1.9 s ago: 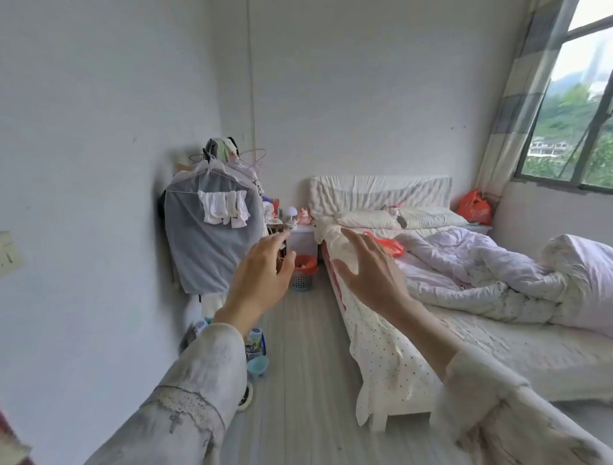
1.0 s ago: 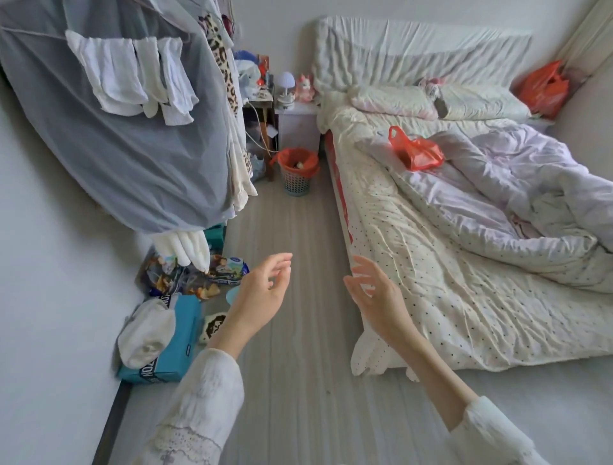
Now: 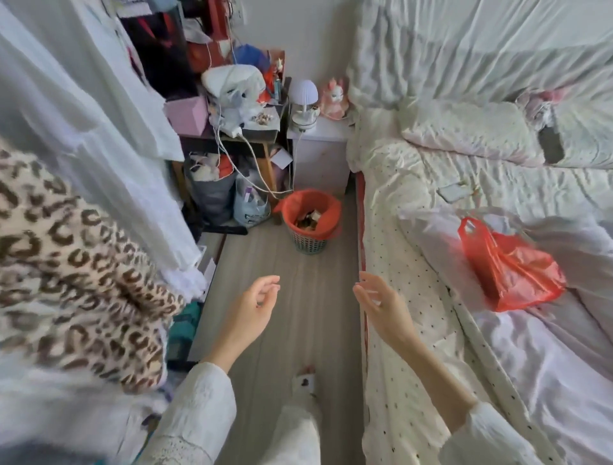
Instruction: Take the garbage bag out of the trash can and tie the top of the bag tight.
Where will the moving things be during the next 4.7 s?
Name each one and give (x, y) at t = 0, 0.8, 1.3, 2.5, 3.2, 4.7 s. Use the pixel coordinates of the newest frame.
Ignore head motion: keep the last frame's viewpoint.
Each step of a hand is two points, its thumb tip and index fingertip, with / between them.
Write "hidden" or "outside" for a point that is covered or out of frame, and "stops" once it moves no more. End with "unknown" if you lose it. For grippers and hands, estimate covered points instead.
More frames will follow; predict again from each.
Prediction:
red plastic garbage bag with trash: (310, 214) (310, 214) (310, 214) (312, 190) (317, 171) (311, 212)
left hand: (275, 285)/(283, 277) (295, 189)/(295, 191) (282, 213)/(280, 218) (295, 184)/(296, 183) (304, 165)/(306, 167) (285, 185)/(287, 187)
right hand: (355, 285)/(357, 271) (337, 187)/(338, 192) (339, 224)/(335, 224) (335, 182)/(331, 183) (335, 151)/(330, 152) (342, 192)/(339, 196)

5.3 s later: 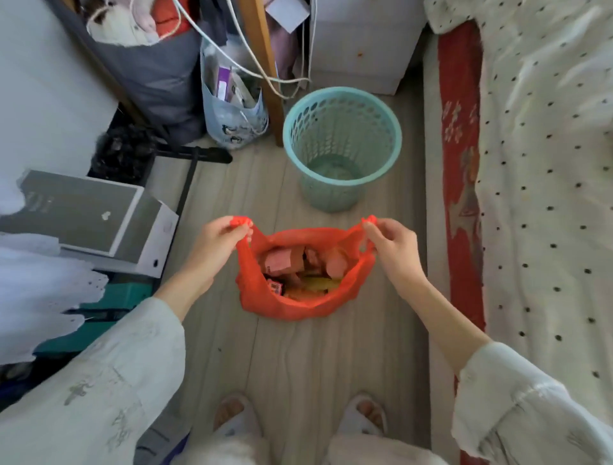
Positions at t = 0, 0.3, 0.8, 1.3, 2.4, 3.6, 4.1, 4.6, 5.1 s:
red plastic garbage bag with trash: (304, 273) (299, 278) (295, 294) (293, 297) (295, 293) (295, 293) (301, 299) (301, 304) (300, 305)
left hand: (248, 226)/(253, 221) (255, 203)/(255, 192) (255, 222)/(252, 208) (252, 233)/(236, 227) (243, 242)/(263, 256) (256, 245)/(265, 253) (280, 253)/(289, 260) (299, 267)/(294, 280) (292, 272)/(289, 280)
right hand: (365, 220)/(361, 237) (344, 205)/(344, 202) (333, 238)/(352, 221) (355, 237)/(347, 238) (331, 251)/(327, 257) (341, 242)/(332, 254) (322, 255)/(315, 258) (307, 266)/(311, 275) (310, 257)/(314, 281)

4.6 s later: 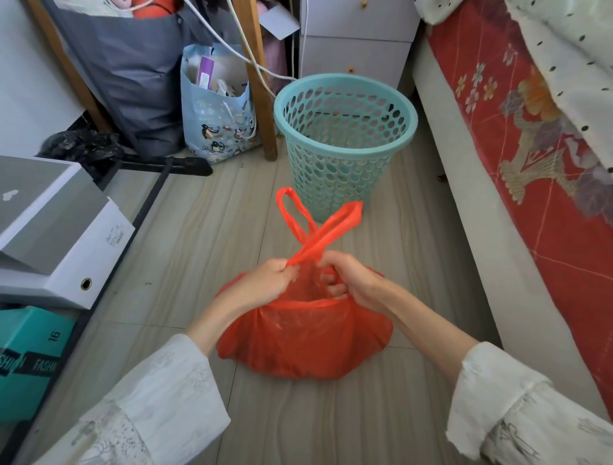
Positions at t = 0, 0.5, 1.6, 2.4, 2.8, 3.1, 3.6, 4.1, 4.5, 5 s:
red plastic garbage bag with trash: (306, 321) (304, 323) (299, 309) (300, 311) (321, 301) (327, 310) (331, 313) (332, 316) (325, 316) (316, 319)
left hand: (301, 261)/(295, 277) (291, 269)/(286, 276) (267, 223)/(271, 232) (220, 237)/(231, 248) (191, 254)/(202, 265) (194, 257)/(207, 267) (263, 241)/(253, 239) (322, 283)/(322, 275) (301, 253)/(312, 271) (272, 253)/(276, 268)
right hand: (313, 259)/(321, 268) (318, 243)/(327, 278) (332, 243)/(330, 231) (387, 241)/(389, 260) (418, 262)/(413, 268) (426, 262)/(419, 270) (385, 251)/(385, 268) (365, 285)/(361, 285) (371, 244)/(358, 269) (373, 243)/(362, 259)

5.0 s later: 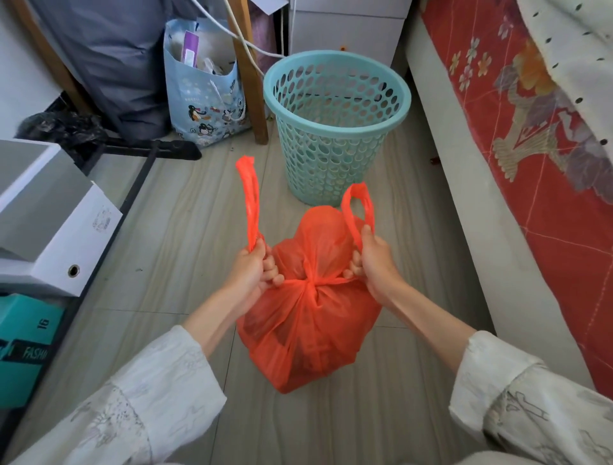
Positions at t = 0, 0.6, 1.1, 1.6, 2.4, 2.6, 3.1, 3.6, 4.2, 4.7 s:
left hand: (264, 235)/(268, 250) (276, 209)/(275, 233) (299, 276)/(288, 251) (293, 259)/(279, 278) (310, 286)/(312, 273) (307, 284)/(312, 279) (303, 282)/(307, 283) (308, 274)/(311, 283) (300, 281)/(300, 273) (297, 281)/(298, 275)
right hand: (365, 223)/(355, 240) (318, 263)/(302, 267) (299, 258)/(306, 280) (320, 246)/(322, 268) (314, 261)/(317, 277) (309, 269)/(314, 281) (316, 281)/(317, 273) (311, 277)/(313, 265) (312, 282)/(310, 264) (312, 274)/(312, 270)

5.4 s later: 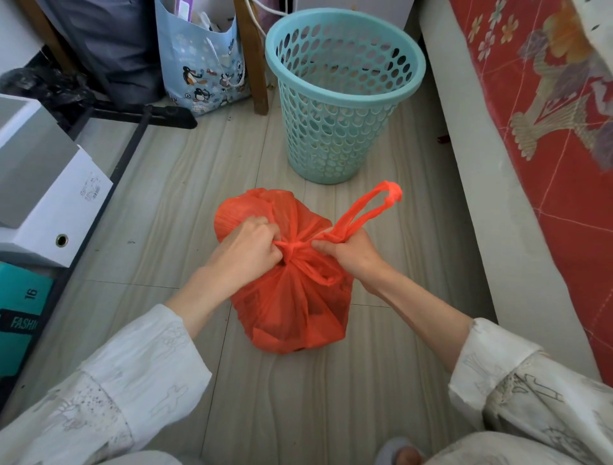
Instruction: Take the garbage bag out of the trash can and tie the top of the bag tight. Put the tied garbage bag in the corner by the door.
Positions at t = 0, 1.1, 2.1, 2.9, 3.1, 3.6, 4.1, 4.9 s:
red plastic garbage bag with trash: (287, 270) (288, 273) (285, 273) (288, 277) (286, 277) (285, 278) (316, 255) hidden
left hand: (270, 243)/(276, 237) (285, 252)/(293, 227) (276, 258)/(278, 245) (289, 257)/(290, 251) (283, 254)/(287, 255) (284, 252)/(283, 258) (303, 252)/(297, 264) unknown
right hand: (311, 244)/(311, 239) (315, 247)/(311, 242) (316, 244)/(306, 242) (317, 243)/(315, 236) (314, 246)/(311, 239) (315, 222)/(303, 236) (368, 210)/(360, 225) unknown

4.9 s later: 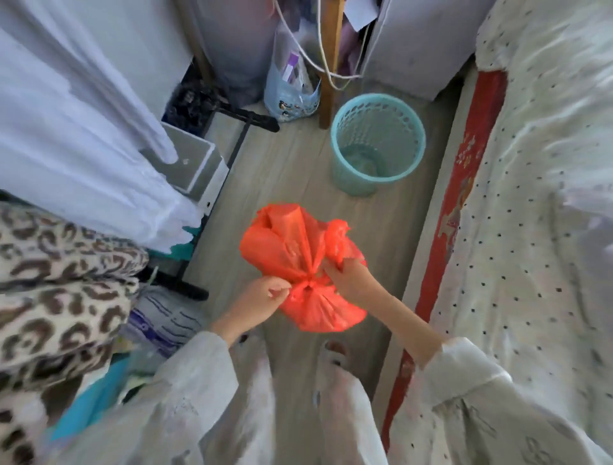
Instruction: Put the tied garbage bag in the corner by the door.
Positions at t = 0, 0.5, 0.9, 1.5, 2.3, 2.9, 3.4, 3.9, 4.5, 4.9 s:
red plastic garbage bag with trash: (303, 268) outside hidden hidden hidden hidden outside outside hidden hidden
left hand: (287, 287)/(292, 285) outside unknown
right hand: (321, 260)/(323, 282) outside outside unknown

